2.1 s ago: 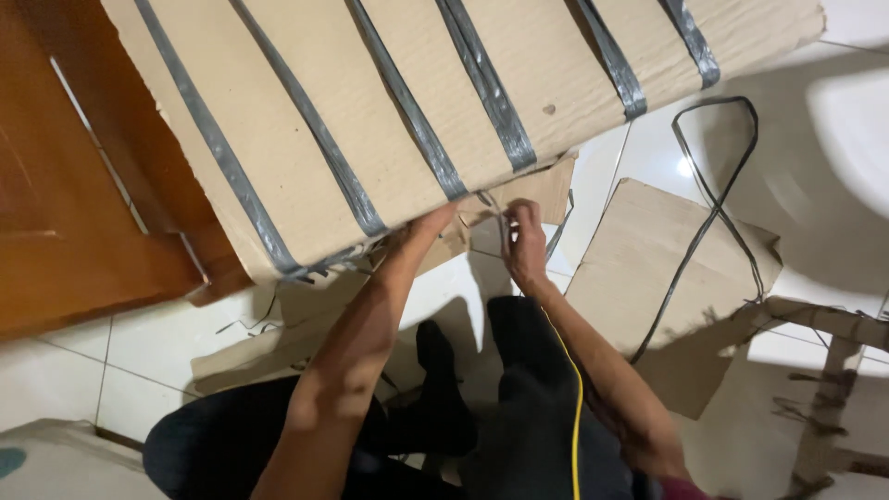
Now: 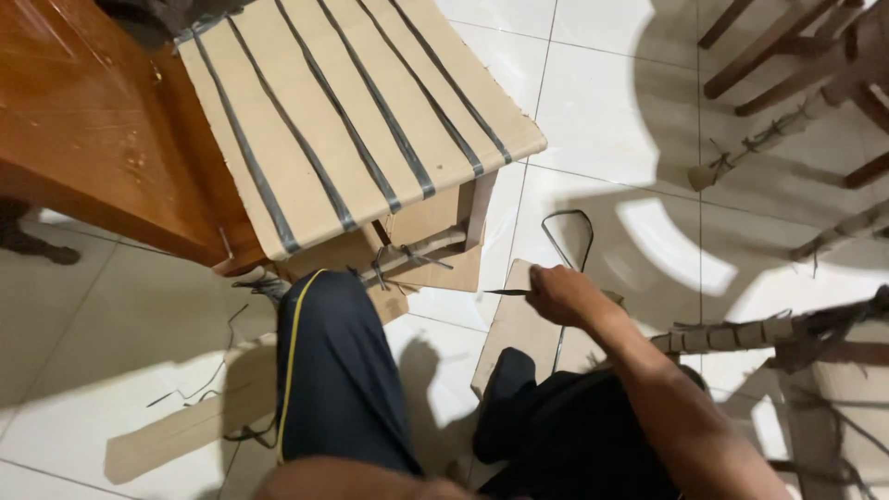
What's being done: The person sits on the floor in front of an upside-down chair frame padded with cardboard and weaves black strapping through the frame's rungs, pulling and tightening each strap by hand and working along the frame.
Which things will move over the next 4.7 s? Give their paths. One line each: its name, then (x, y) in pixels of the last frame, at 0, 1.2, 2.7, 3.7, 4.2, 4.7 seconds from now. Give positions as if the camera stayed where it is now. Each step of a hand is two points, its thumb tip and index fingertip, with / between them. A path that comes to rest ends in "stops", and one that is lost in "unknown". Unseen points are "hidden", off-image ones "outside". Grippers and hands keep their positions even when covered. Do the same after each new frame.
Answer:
short black strap piece: (511, 292) (466, 282) (466, 268) (450, 298) (442, 306) (435, 267)
right hand: (529, 294)/(543, 289) (469, 286)/(479, 278) (478, 268)/(486, 269) (451, 299)/(446, 300) (439, 293)/(433, 297) (440, 262)/(442, 264)

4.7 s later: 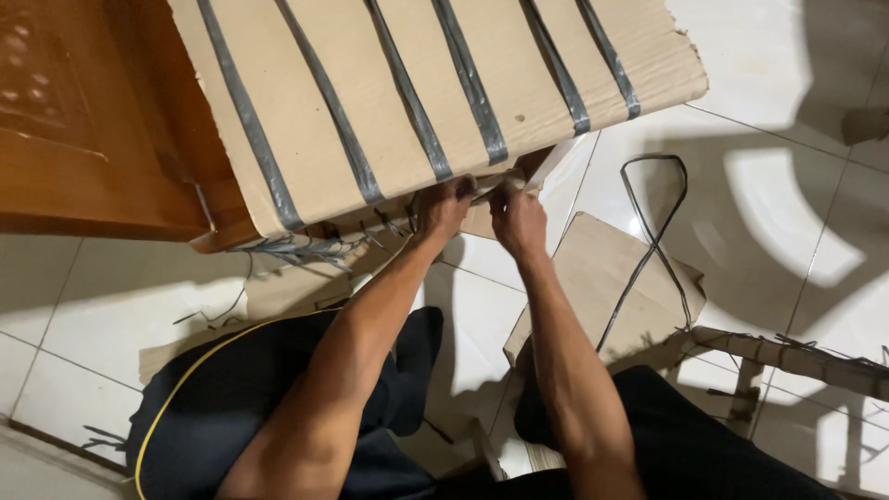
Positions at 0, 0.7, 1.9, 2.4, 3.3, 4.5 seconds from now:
short black strap piece: (485, 196) (489, 204) (474, 227) (460, 230) (464, 224) (472, 214)
left hand: (470, 192)/(467, 181) (477, 209)/(477, 209) (475, 210)/(462, 187) (468, 184)/(465, 165) (446, 175)/(436, 158) (422, 200)/(419, 187)
right hand: (492, 196)/(495, 198) (485, 165)/(489, 149) (470, 221)/(465, 223) (466, 231)/(467, 235) (488, 225)/(486, 227) (480, 200)/(476, 203)

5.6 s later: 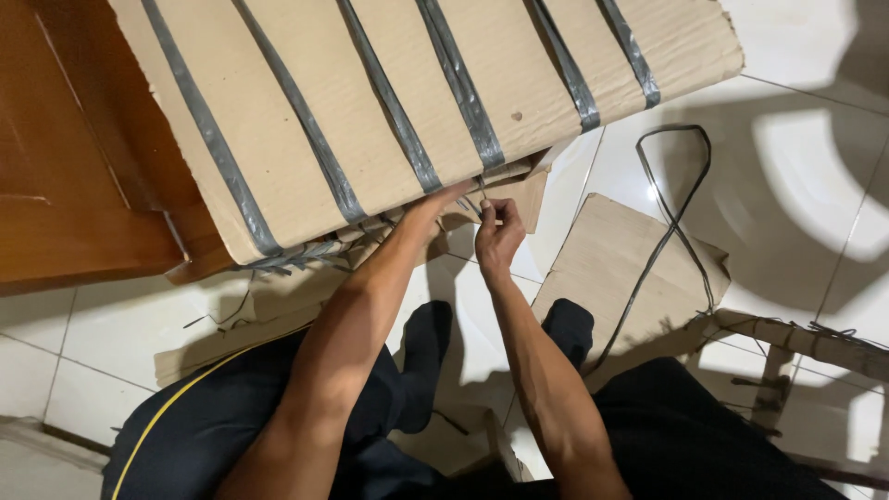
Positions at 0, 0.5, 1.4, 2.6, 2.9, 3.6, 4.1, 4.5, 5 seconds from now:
short black strap piece: (478, 200) (477, 201) (492, 203) (486, 208) (483, 209) (491, 208) (492, 216) stops
left hand: (464, 166)/(463, 159) (469, 172)/(469, 162) (427, 170)/(461, 159) (472, 197)/(465, 172) (478, 196)/(466, 165) (493, 163)/(482, 124) (482, 170)/(477, 130) (426, 220)/(424, 184) (417, 236)/(419, 199)
right hand: (486, 202)/(485, 207) (483, 202)/(484, 202) (496, 193)/(497, 196) (498, 193)/(493, 195) (498, 189)/(492, 193) (500, 195)/(504, 193) stops

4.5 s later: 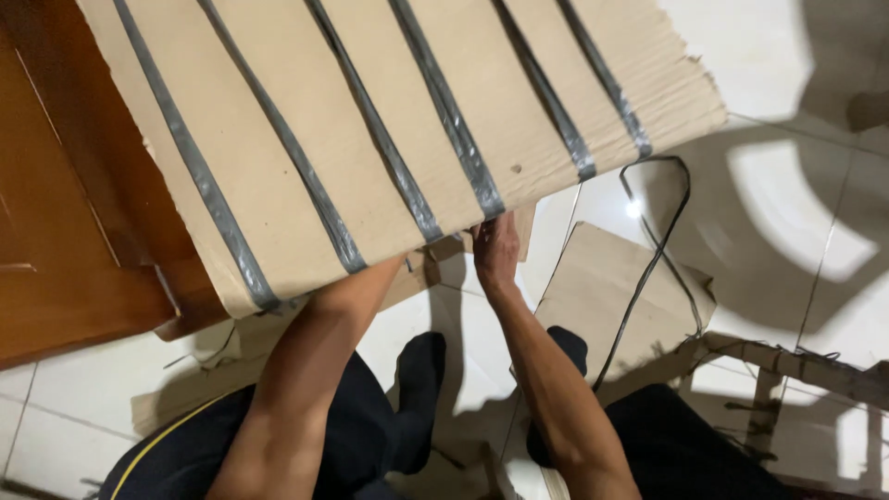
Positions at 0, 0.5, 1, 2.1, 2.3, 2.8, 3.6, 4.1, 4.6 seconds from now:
short black strap piece: (469, 233) (476, 232) (470, 221) (438, 249) stops
short gray-black strap piece: hidden hidden hidden hidden hidden (277, 436) (290, 403) (294, 422) outside
thin black strap with frayed ends: hidden hidden hidden hidden hidden (291, 439) (303, 397) (287, 423) outside
left hand: (411, 231)/(409, 194) (402, 246)/(405, 210) (467, 195)/(473, 164) (230, 417)/(269, 393) (328, 433)/(338, 411) (351, 426)/(328, 412) (298, 396)/(276, 391) (341, 428)/(332, 417) outside
right hand: (475, 220)/(490, 200) (483, 222)/(493, 203) (481, 217)/(489, 213) outside/(231, 487) outside outside (322, 497)/(318, 494) (327, 491)/(323, 490) outside

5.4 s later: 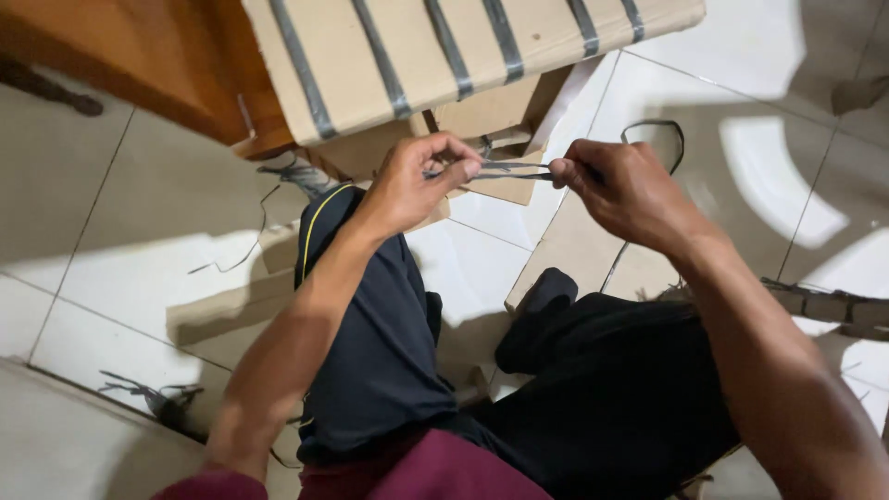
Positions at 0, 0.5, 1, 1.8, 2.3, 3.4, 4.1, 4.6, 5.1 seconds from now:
short gray-black strap piece: (511, 176) (536, 188) (549, 205) (551, 203) (553, 201) (457, 173) (482, 202) (500, 180) (504, 157)
thin black strap with frayed ends: (514, 164) (544, 169) (556, 182) (559, 174) (559, 175) (560, 259) (580, 267) stops
left hand: (478, 168)/(479, 164) (493, 171)/(483, 177) (496, 208)/(492, 194) (490, 202)/(483, 188) (481, 194)/(480, 178) (464, 148)/(468, 142) (482, 146)/(479, 127) (481, 153)/(469, 142) (493, 180)/(501, 166)
right hand: (552, 169)/(560, 186) (587, 183)/(604, 207) (606, 185)/(614, 205) (616, 190)/(621, 201) (630, 188)/(639, 204) (547, 221)/(535, 225) (494, 190)/(489, 196) (509, 182)/(503, 192) (508, 152)/(505, 152)

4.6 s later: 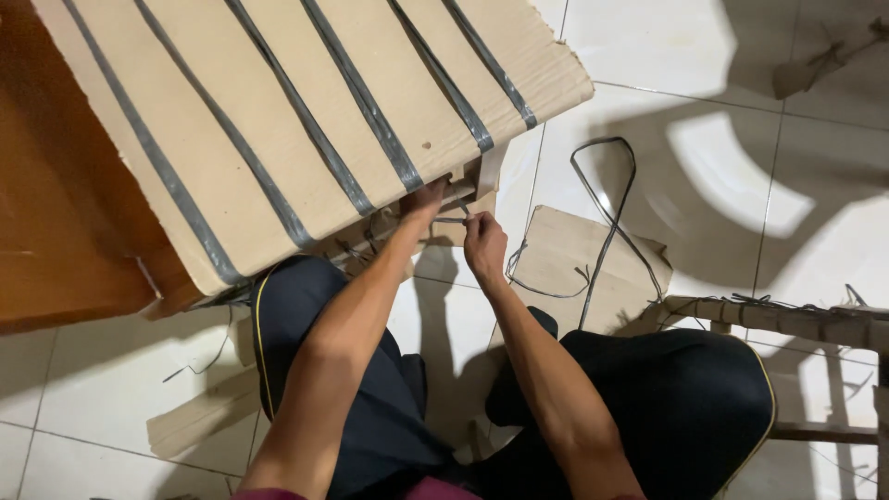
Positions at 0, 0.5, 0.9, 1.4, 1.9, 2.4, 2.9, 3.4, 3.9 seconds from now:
short gray-black strap piece: (463, 211) (455, 201) (463, 211) (472, 221) (463, 221) (467, 224) (458, 217) (453, 218) (464, 230)
left hand: (443, 177)/(429, 165) (453, 217)/(458, 200) (468, 229)/(457, 210) (459, 217)/(453, 205) (453, 213)/(449, 208) (449, 190)/(440, 187) (433, 175)/(424, 170) (446, 188)/(441, 176) (458, 227)/(465, 225)
right hand: (470, 216)/(467, 225) (459, 193)/(457, 191) (456, 204)/(459, 195) (482, 233)/(481, 216) (461, 223)/(455, 226) (477, 233)/(480, 231) (473, 244)/(469, 248) (464, 242)/(460, 246) (473, 234)/(468, 231)

